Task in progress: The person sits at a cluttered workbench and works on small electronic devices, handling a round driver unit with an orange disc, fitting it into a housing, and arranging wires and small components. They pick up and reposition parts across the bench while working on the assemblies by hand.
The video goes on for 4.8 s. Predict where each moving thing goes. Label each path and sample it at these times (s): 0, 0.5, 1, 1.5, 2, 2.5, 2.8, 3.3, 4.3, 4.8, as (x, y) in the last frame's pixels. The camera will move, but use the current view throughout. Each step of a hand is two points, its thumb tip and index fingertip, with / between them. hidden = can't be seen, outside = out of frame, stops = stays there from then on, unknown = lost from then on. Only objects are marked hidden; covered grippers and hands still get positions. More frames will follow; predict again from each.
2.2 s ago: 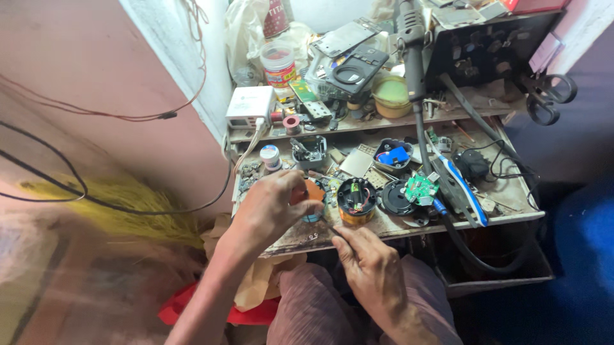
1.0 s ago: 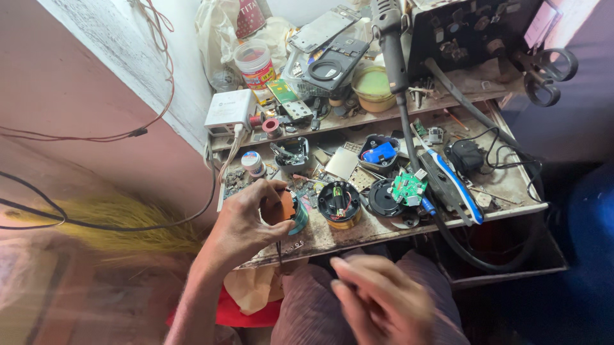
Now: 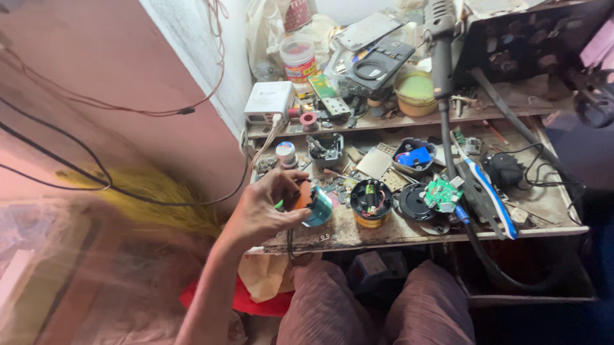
teal round speaker housing with orange disc: (312, 201) (315, 196) (307, 198) (305, 198) (306, 199) (306, 197) (303, 186) (308, 189) (298, 201) (296, 200)
black cord loop strap: (291, 246) (335, 233) (332, 225) (326, 214) (333, 215) (329, 206) hidden hidden (322, 187) (329, 212)
left hand: (310, 211)/(296, 195) (323, 191)/(305, 186) (295, 205)/(300, 183) (298, 211)/(295, 182) (296, 208)/(306, 185) (297, 212)/(306, 180) (299, 196)/(302, 165) (304, 206)/(302, 174) (296, 198)/(294, 191) (291, 195)/(288, 187)
right hand: outside/(441, 341) (321, 243)/(334, 209) (324, 221)/(326, 205) (322, 216)/(326, 195) (326, 213)/(330, 198) (324, 208)/(328, 192) (320, 192)/(324, 174) (326, 192)/(322, 170) (323, 202)/(324, 186) (318, 210)/(322, 198)

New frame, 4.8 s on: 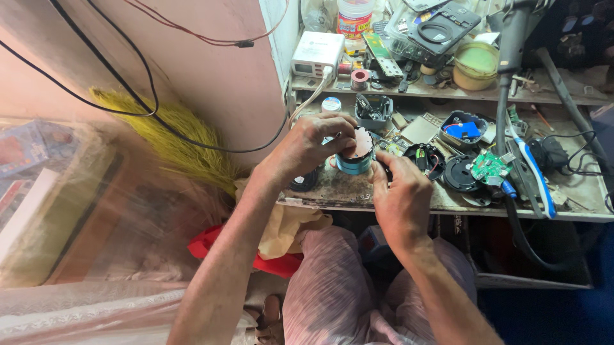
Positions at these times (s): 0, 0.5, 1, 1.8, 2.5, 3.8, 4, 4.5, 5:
black cord loop strap: (385, 169) (377, 174) (375, 183) (371, 185) (368, 189) (372, 184) (372, 185) (371, 188) (369, 191)
left hand: (353, 146)/(350, 138) (351, 143)/(350, 135) (352, 143)/(349, 136) (354, 146)/(352, 139) (360, 155)/(357, 143) (357, 157)/(363, 138) (354, 156)/(363, 138) (355, 154)/(364, 137) (354, 155)/(363, 131)
right hand: (373, 165)/(379, 155) (364, 169)/(368, 164) (357, 171)/(364, 165) (356, 173)/(361, 170) (358, 178)/(364, 170) (359, 176)/(378, 150) (364, 171)/(375, 146) (369, 158)/(373, 148) (368, 155)/(371, 146)

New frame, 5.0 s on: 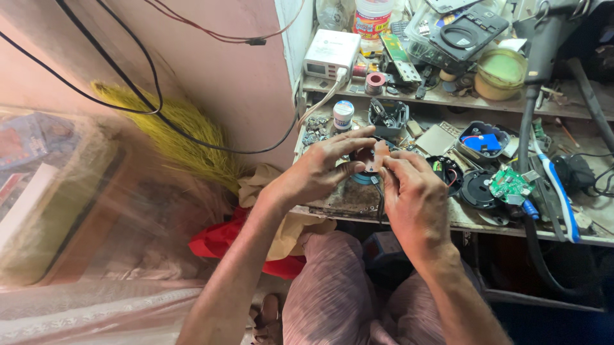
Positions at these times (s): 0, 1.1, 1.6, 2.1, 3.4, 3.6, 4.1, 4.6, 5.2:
black cord loop strap: (380, 206) (366, 198) (362, 199) (365, 195) (367, 207) (366, 208) (360, 206) (357, 209) hidden
left hand: (366, 167)/(376, 141) (355, 165)/(355, 139) (357, 157)/(351, 129) (363, 169)/(356, 133) (362, 163)/(363, 160) (363, 164)/(364, 158) (364, 165)/(364, 157) (367, 167)/(365, 158) (386, 183)/(368, 157)
right hand: (380, 168)/(384, 159) (375, 173)/(370, 144) (373, 174)/(367, 143) (374, 172)/(370, 143) (384, 153)/(375, 133) (401, 161)/(400, 148) (348, 229)/(364, 209) (350, 242)/(360, 222) (391, 185)/(411, 152)

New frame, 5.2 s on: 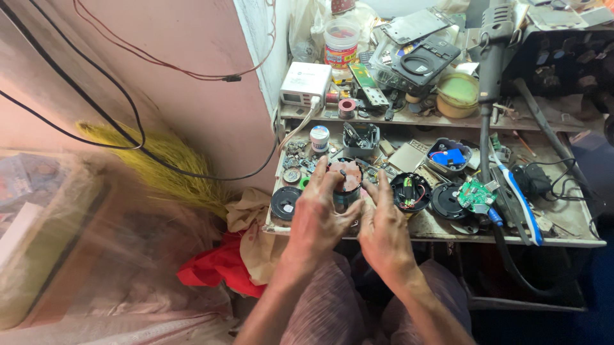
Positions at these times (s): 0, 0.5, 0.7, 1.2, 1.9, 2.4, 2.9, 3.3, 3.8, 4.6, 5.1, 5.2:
teal round speaker housing with orange disc: (345, 182) (345, 182) (343, 185) (341, 177) (329, 183) (340, 195) (345, 195) stops
small metal clip: (354, 223) (354, 223) (354, 223) (354, 223) (367, 209) (378, 197) (369, 199) (360, 198) stops
left hand: (361, 201)/(342, 177) (342, 201)/(335, 178) (339, 205)/(334, 181) (335, 198)/(329, 174) (325, 203)/(317, 178) (335, 216)/(330, 195) (334, 217)/(344, 168) (335, 217)/(347, 168) (335, 216)/(347, 169) (355, 208)/(346, 161) stops
right hand: (367, 202)/(383, 170) (359, 206)/(380, 169) (359, 210)/(380, 173) (381, 230)/(381, 216) (359, 219)/(367, 213) (382, 208)/(384, 197) (378, 208)/(373, 198) (383, 198)/(360, 194) (381, 194)/(362, 193) (374, 196)/(361, 190) (370, 202)/(359, 192) (370, 205)/(358, 195)

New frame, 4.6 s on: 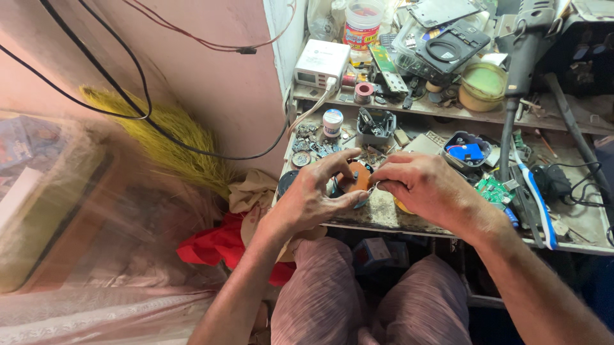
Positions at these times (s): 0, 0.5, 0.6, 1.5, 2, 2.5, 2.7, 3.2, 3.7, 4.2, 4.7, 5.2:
left hand: (365, 197)/(359, 148) (363, 198)/(359, 148) (363, 198)/(359, 149) (354, 192)/(358, 151) (353, 192)/(358, 151) (357, 182)/(346, 180) (356, 181)/(347, 178) (355, 181)/(352, 175) (359, 179)/(358, 153) (359, 178)/(356, 167) (357, 176)/(355, 167) (358, 177)/(356, 161)
right hand: (385, 187)/(372, 180) (381, 192)/(370, 181) (380, 195)/(369, 184) (384, 192)/(376, 167) (384, 190)/(385, 181) (377, 196)/(373, 186) (374, 198)/(368, 190) (377, 196)/(370, 185) (380, 192)/(369, 183) (382, 196)/(369, 185) (383, 196)/(370, 188) (387, 201)/(369, 190)

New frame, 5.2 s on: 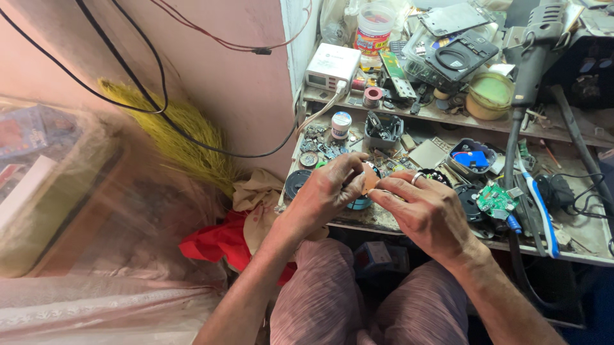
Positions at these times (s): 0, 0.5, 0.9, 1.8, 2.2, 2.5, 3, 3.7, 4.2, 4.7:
left hand: (364, 179)/(363, 163) (365, 180)/(363, 166) (364, 179)/(364, 159) (363, 181)/(361, 169) (361, 181)/(359, 168) (362, 181)/(360, 168) (363, 180)/(360, 167) (363, 180)/(361, 167) (366, 194)/(359, 170) (367, 197)/(359, 170)
right hand: (392, 203)/(374, 192) (392, 206)/(373, 191) (393, 206)/(373, 190) (378, 218)/(373, 191) (379, 211)/(373, 189) (382, 203)/(376, 186) (380, 203)/(375, 188) (385, 207)/(374, 190) (380, 207)/(378, 190) (393, 201)/(395, 185)

